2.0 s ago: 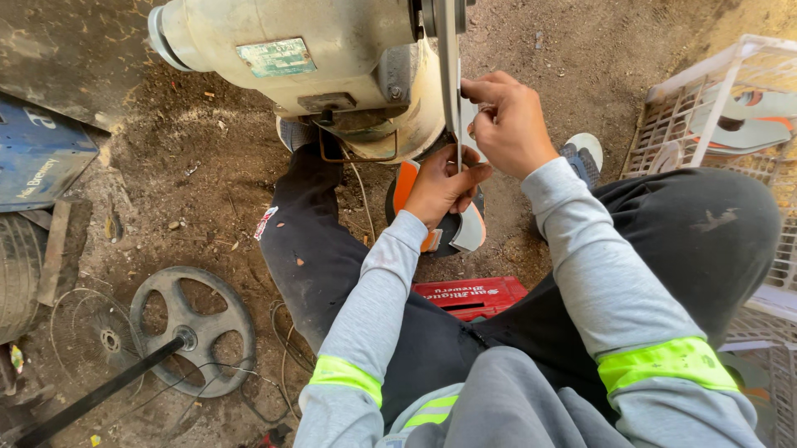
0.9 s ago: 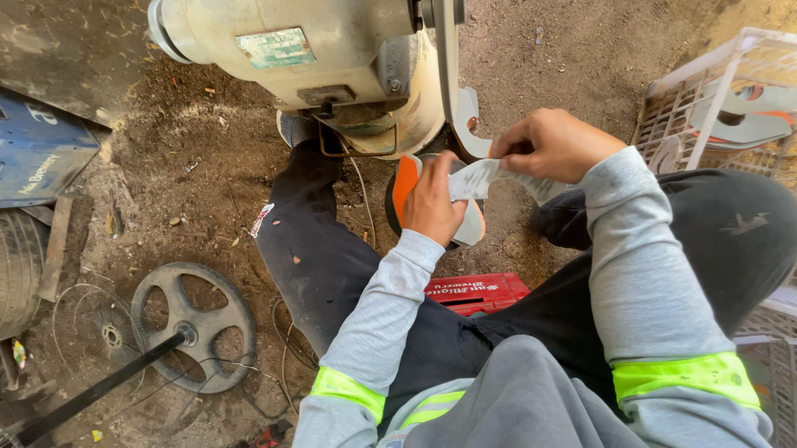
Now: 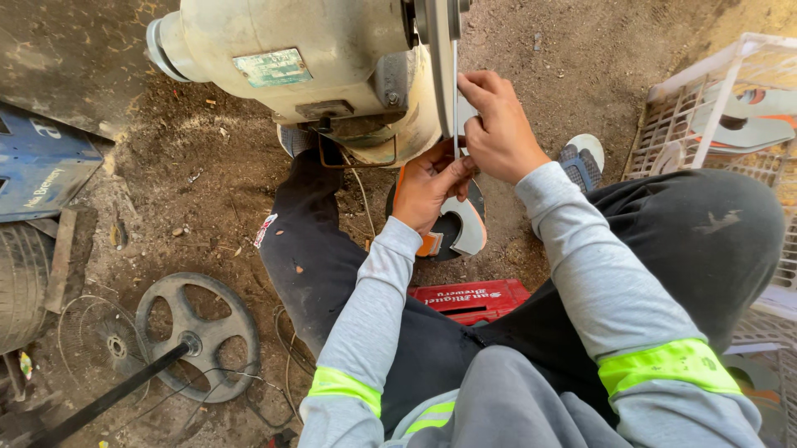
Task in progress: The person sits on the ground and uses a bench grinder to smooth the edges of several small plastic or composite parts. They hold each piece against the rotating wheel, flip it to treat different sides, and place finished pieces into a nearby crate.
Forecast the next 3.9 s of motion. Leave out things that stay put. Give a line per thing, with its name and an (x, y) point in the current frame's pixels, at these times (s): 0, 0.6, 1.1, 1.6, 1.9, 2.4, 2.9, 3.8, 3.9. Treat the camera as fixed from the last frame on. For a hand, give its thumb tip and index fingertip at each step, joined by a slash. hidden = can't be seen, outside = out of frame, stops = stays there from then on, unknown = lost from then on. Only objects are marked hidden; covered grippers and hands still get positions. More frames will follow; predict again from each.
curved grey piece with scuffed white back: (456, 102) (475, 180) (478, 198) (464, 118) (460, 115) (478, 171) (475, 220) (477, 228) (477, 228)
curved orange piece with tan back: (401, 193) (401, 193) (401, 193) (401, 193) (401, 193) (401, 193) (405, 190) (419, 218) (441, 204)
left hand: (469, 161)/(472, 149) (473, 234)/(459, 198) (439, 196)/(416, 175) (486, 179)/(485, 159) (483, 180)/(482, 157) (480, 223)/(463, 188) (428, 192)/(392, 163) (415, 179)/(380, 153) (428, 186)/(404, 172)
right hand: (479, 116)/(460, 76) (479, 171)/(482, 163) (482, 192)/(481, 179) (485, 113)/(465, 85) (482, 116)/(461, 81) (489, 165)/(484, 158) (470, 196)/(471, 182) (451, 217)/(450, 199) (474, 188)/(475, 173)

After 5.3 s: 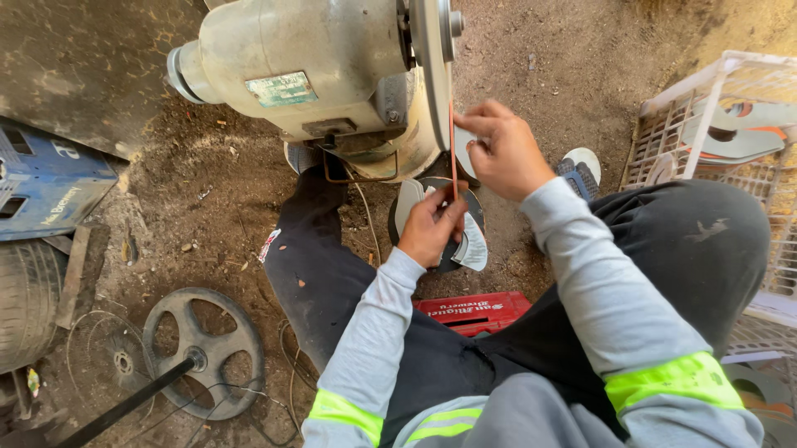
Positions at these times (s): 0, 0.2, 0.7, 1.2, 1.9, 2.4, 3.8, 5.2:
curved orange piece with tan back: (453, 149) (474, 165) (456, 126) (468, 150) (456, 169) (456, 136) (464, 153) (447, 133)
left hand: (462, 204)/(468, 189) (471, 215)/(460, 184) (462, 181)/(471, 169) (472, 205)/(468, 180) (461, 220)/(469, 208) (463, 183)/(469, 184) (489, 211)/(471, 175) (476, 190)/(470, 162)
right hand: (482, 143)/(458, 122) (496, 138)/(472, 128) (482, 122)/(456, 88) (491, 140)/(471, 118) (483, 174)/(457, 146) (477, 136)/(457, 101) (481, 131)/(468, 123) (473, 123)/(453, 96)

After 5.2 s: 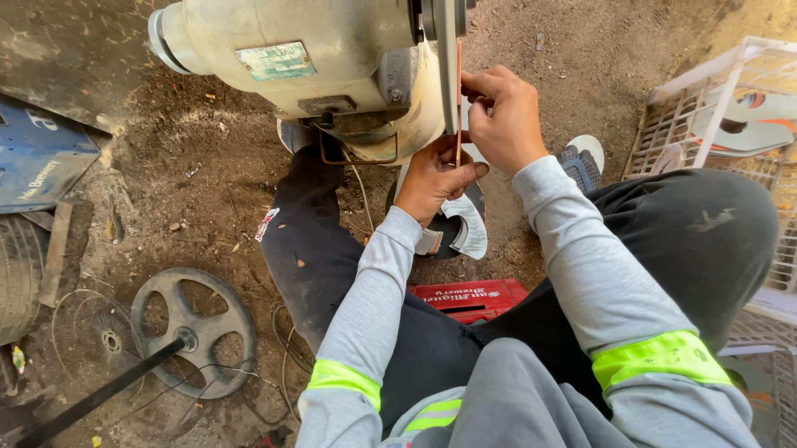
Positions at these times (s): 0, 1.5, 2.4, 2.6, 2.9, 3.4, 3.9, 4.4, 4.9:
curved orange piece with tan back: (458, 107) (474, 147) (480, 160) (488, 162) (505, 169) (462, 108) (459, 139) (465, 106) (474, 166)
left hand: (483, 172)/(478, 143) (488, 211)/(465, 174) (481, 223)/(453, 183) (493, 227)/(464, 180) (492, 217)/(482, 179) (483, 170)/(482, 146) (480, 207)/(481, 183) (485, 172)/(483, 145) (473, 215)/(464, 183)
right hand: (482, 101)/(462, 72) (501, 135)/(481, 135) (517, 163)/(509, 154) (511, 156)/(488, 136) (507, 145)/(499, 140) (484, 103)/(465, 80) (490, 137)/(467, 117) (489, 110)/(468, 85) (501, 152)/(481, 151)

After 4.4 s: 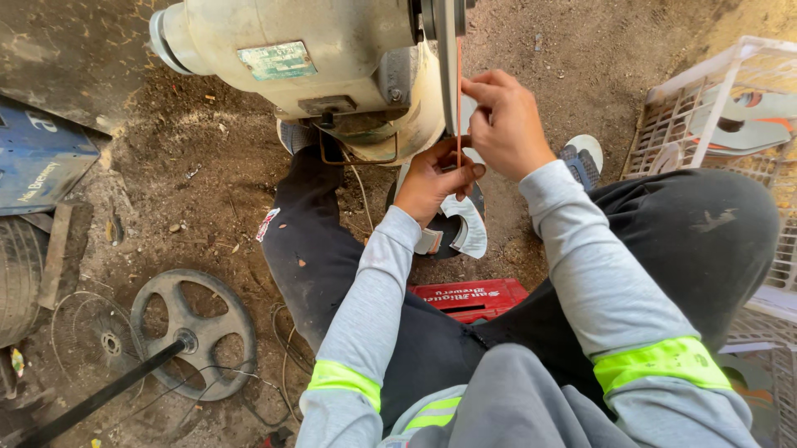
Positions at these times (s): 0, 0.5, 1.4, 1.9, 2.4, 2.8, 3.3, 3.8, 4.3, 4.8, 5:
curved orange piece with tan back: (458, 107) (467, 167) (454, 130) (494, 174) (470, 140) (457, 118) (463, 146) (459, 141) (452, 111) (464, 145) (458, 121)
left hand: (478, 173)/(477, 146) (467, 215)/(458, 184) (473, 198)/(464, 194) (477, 216)/(452, 193) (483, 195)/(470, 168) (468, 164)/(473, 154) (477, 196)/(465, 173) (475, 186)/(476, 180) (464, 164)/(469, 151) (480, 194)/(460, 166) (472, 169)/(474, 158)
right hand: (482, 111)/(461, 86) (494, 153)/(475, 152) (478, 144)/(454, 111) (501, 186)/(489, 169) (505, 103)/(481, 100) (485, 117)/(454, 82) (502, 131)/(475, 126) (491, 129)/(462, 115) (484, 106)/(453, 82) (506, 121)/(481, 116) (485, 108)/(459, 90)

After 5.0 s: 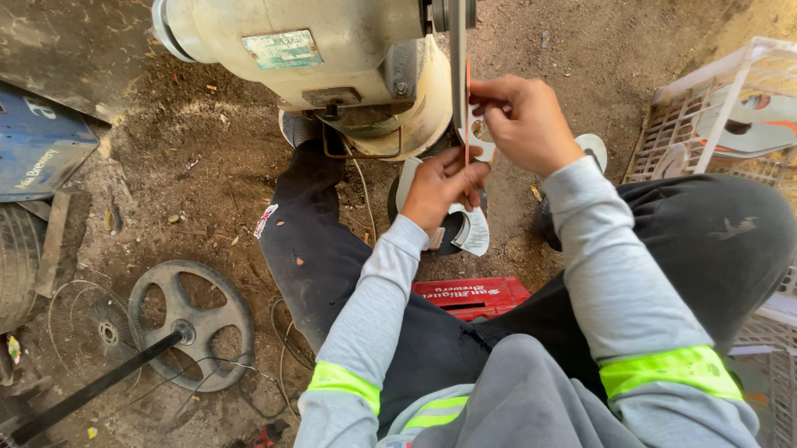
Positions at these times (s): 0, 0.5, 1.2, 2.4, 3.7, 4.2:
curved orange piece with tan back: (468, 118) (462, 152) (475, 141) (508, 142) (472, 154) (471, 117)
left hand: (481, 167)/(482, 156) (478, 201)/(474, 185) (490, 187)/(486, 174) (506, 208)/(477, 174) (476, 212)/(470, 181) (483, 186)/(488, 160)
right hand: (496, 105)/(470, 87) (495, 144)/(470, 134) (511, 111)/(486, 101) (520, 140)/(525, 131) (508, 148)/(485, 129) (495, 109)/(476, 84)

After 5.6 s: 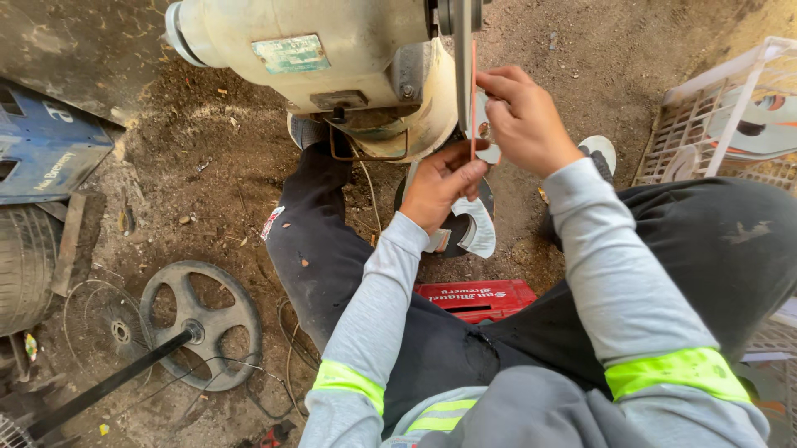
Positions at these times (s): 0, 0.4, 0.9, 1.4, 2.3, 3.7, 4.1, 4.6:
curved orange piece with tan back: (473, 105) (471, 143) (484, 192) (470, 213) (483, 228) stops
curved plain grey piece: (412, 180) (412, 180) (422, 187) (414, 188) (485, 179) (490, 128) (474, 113) (484, 99)
left hand: (479, 166)/(488, 152) (478, 209)/(483, 193) (435, 193)/(419, 175) (432, 192)/(399, 161) (467, 208)/(451, 178) (488, 190)/(481, 173) (485, 179)/(486, 174) (490, 164)/(490, 168)
right hand: (494, 103)/(476, 78) (502, 148)/(473, 119) (492, 185)/(489, 172) (487, 197)/(485, 188) (509, 133)/(511, 136) (509, 117)/(491, 107) (490, 121)/(474, 86) (502, 114)/(482, 71)

